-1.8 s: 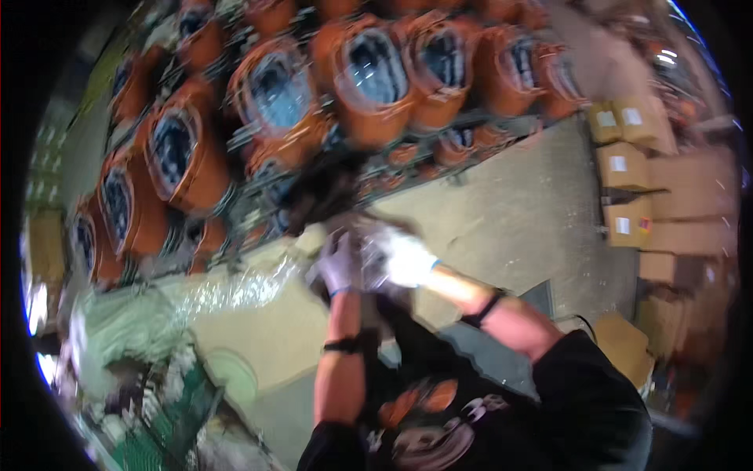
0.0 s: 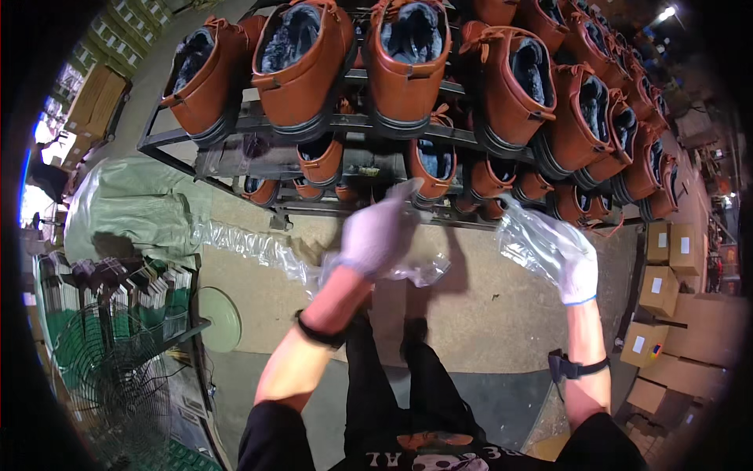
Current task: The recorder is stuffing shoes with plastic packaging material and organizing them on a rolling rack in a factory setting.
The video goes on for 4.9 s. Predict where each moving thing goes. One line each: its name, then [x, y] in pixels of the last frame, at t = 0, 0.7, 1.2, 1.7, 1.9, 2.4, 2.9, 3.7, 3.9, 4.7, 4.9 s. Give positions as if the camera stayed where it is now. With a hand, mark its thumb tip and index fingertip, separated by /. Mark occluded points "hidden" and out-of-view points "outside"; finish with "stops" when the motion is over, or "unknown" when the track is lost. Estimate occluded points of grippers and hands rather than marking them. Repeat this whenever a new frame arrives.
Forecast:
long strip of clear air cushions: [282, 253] [278, 227] [267, 244] [231, 223] [223, 229] [233, 231] [230, 247] [220, 234] [215, 236] [249, 234] [257, 234]
brown leather shoe: [433, 165] [414, 181] [429, 164] hidden hidden hidden hidden hidden hidden hidden hidden
brown leather shoe: [318, 155] [318, 155] [318, 155] [319, 157] [306, 169] [330, 127] [346, 139] stops
clear plastic air pillow: hidden hidden [422, 248] [352, 187] [325, 163] hidden hidden hidden hidden hidden hidden
clear plastic air pillow: hidden hidden hidden hidden hidden hidden [320, 278] [262, 194] hidden hidden hidden
clear plastic air pillow: hidden hidden hidden hidden hidden hidden hidden hidden hidden [332, 212] [309, 190]
left hand: [418, 217]/[411, 189] [426, 219]/[421, 215] [388, 249]/[386, 240] [336, 214]/[335, 211] [338, 227]/[337, 224] [361, 178]/[362, 168] [280, 263]/[282, 254] [272, 231]/[274, 228] [266, 216]/[266, 215] [311, 210]/[311, 201] [320, 226]/[317, 222]
right hand: [553, 235]/[545, 226] [430, 181]/[432, 177] [440, 239]/[431, 227] [373, 173]/[368, 166] [331, 163]/[337, 153] [365, 201]/[357, 158] [348, 272]/[340, 263] [259, 205]/[262, 194] [254, 201]/[259, 186] [348, 211]/[349, 204] [316, 188]/[315, 181]

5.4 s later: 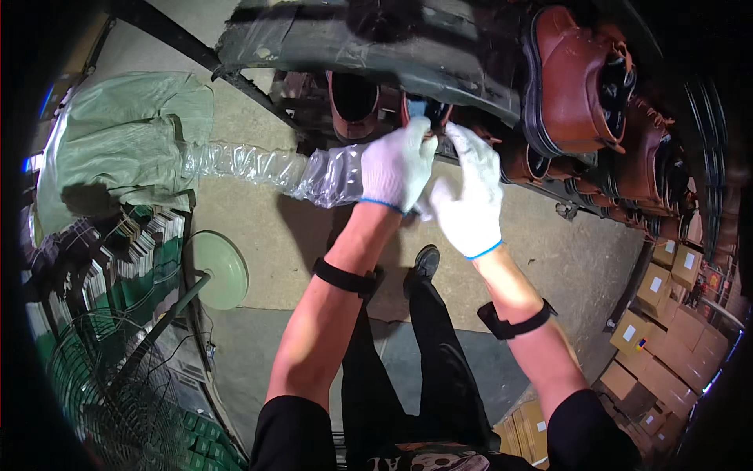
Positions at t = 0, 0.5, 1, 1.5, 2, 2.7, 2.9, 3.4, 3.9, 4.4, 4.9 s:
long strip of clear air cushions: [315, 174] [370, 227] [375, 206] [358, 199] [362, 190] [407, 216] [403, 198] [414, 196] [475, 225] [466, 194] [464, 185]
brown leather shoe: [424, 112] [440, 120] stops
brown leather shoe: hidden [514, 140] [514, 140] [489, 148] [495, 127] [488, 135] stops
brown leather shoe: [525, 162] [525, 162] [525, 162] [525, 162] [523, 159] [521, 154] [521, 162] [535, 150] stops
brown leather shoe: hidden hidden hidden hidden hidden hidden hidden hidden [562, 172] [558, 183] [550, 161]
clear plastic air pillow: hidden [514, 254] [568, 252] [491, 141] hidden hidden hidden hidden hidden hidden hidden
clear plastic air pillow: hidden hidden hidden hidden hidden [557, 192] [529, 153] hidden hidden hidden hidden
clear plastic air pillow: hidden hidden hidden hidden hidden hidden hidden hidden [616, 236] [563, 174] hidden
left hand: [432, 141]/[426, 126] [488, 241]/[484, 237] [495, 163]/[486, 161] [483, 187]/[480, 181] [503, 146]/[491, 130] [512, 195]/[510, 189] [523, 200]/[521, 194] [538, 166]/[523, 152] [541, 173]/[544, 166] [554, 214]/[552, 208] [557, 176]/[549, 171]
right hand: [443, 161]/[442, 126] [522, 241]/[511, 205] [590, 251]/[586, 241] [499, 132]/[498, 135] [518, 181]/[526, 145] [577, 197]/[574, 186] [541, 150]/[543, 145] [542, 206]/[560, 163] [627, 243]/[624, 233] [574, 167]/[573, 173] [576, 213]/[591, 189]

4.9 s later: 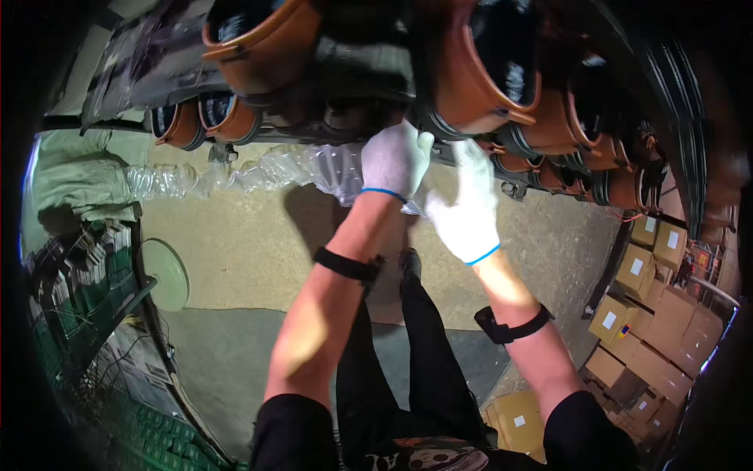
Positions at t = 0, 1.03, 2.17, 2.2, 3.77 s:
long strip of clear air cushions: [294, 167] [344, 209] [390, 198] [386, 195] [442, 213]
brown leather shoe: hidden [469, 162] [465, 141] stops
brown leather shoe: hidden hidden [516, 153] [511, 153] [491, 144]
left hand: [424, 138]/[415, 135] [472, 198]/[468, 191] [515, 175]/[504, 166] [511, 177]/[499, 168] [540, 207]/[538, 200]
right hand: [442, 179]/[456, 142] [497, 158]/[499, 149] [584, 236]/[582, 227] [581, 225]/[577, 217] [582, 199]/[581, 194]

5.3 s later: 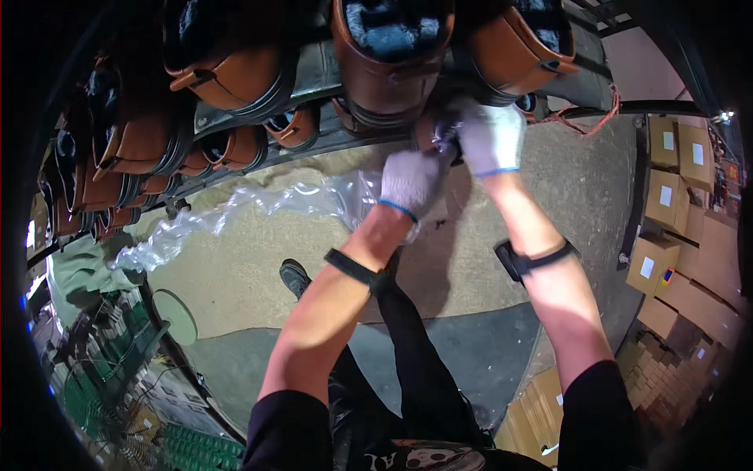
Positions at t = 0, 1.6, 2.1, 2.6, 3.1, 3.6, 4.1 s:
long strip of clear air cushions: [288, 198] [319, 185] [315, 185] [219, 216] [195, 320] [177, 342] [142, 343]
black metal rolling shoe rack: [312, 88] [312, 88] [312, 88] [312, 88] [312, 88] [264, 119] [258, 172]
brown leather shoe: [433, 130] [436, 112] [436, 112] hidden hidden hidden hidden
brown leather shoe: hidden [481, 116] [484, 133] hidden hidden hidden hidden
left hand: [445, 157]/[446, 149] [496, 139]/[487, 130] [482, 159]/[480, 158] [341, 262]/[346, 260] [221, 425]/[219, 423] [221, 435]/[213, 429] [133, 370]/[121, 355]
right hand: [473, 111]/[473, 105] [559, 140]/[555, 129] [487, 125]/[491, 122] [464, 195]/[474, 169] [51, 228]/[52, 233] [68, 259]/[71, 278] [114, 334]/[119, 348]

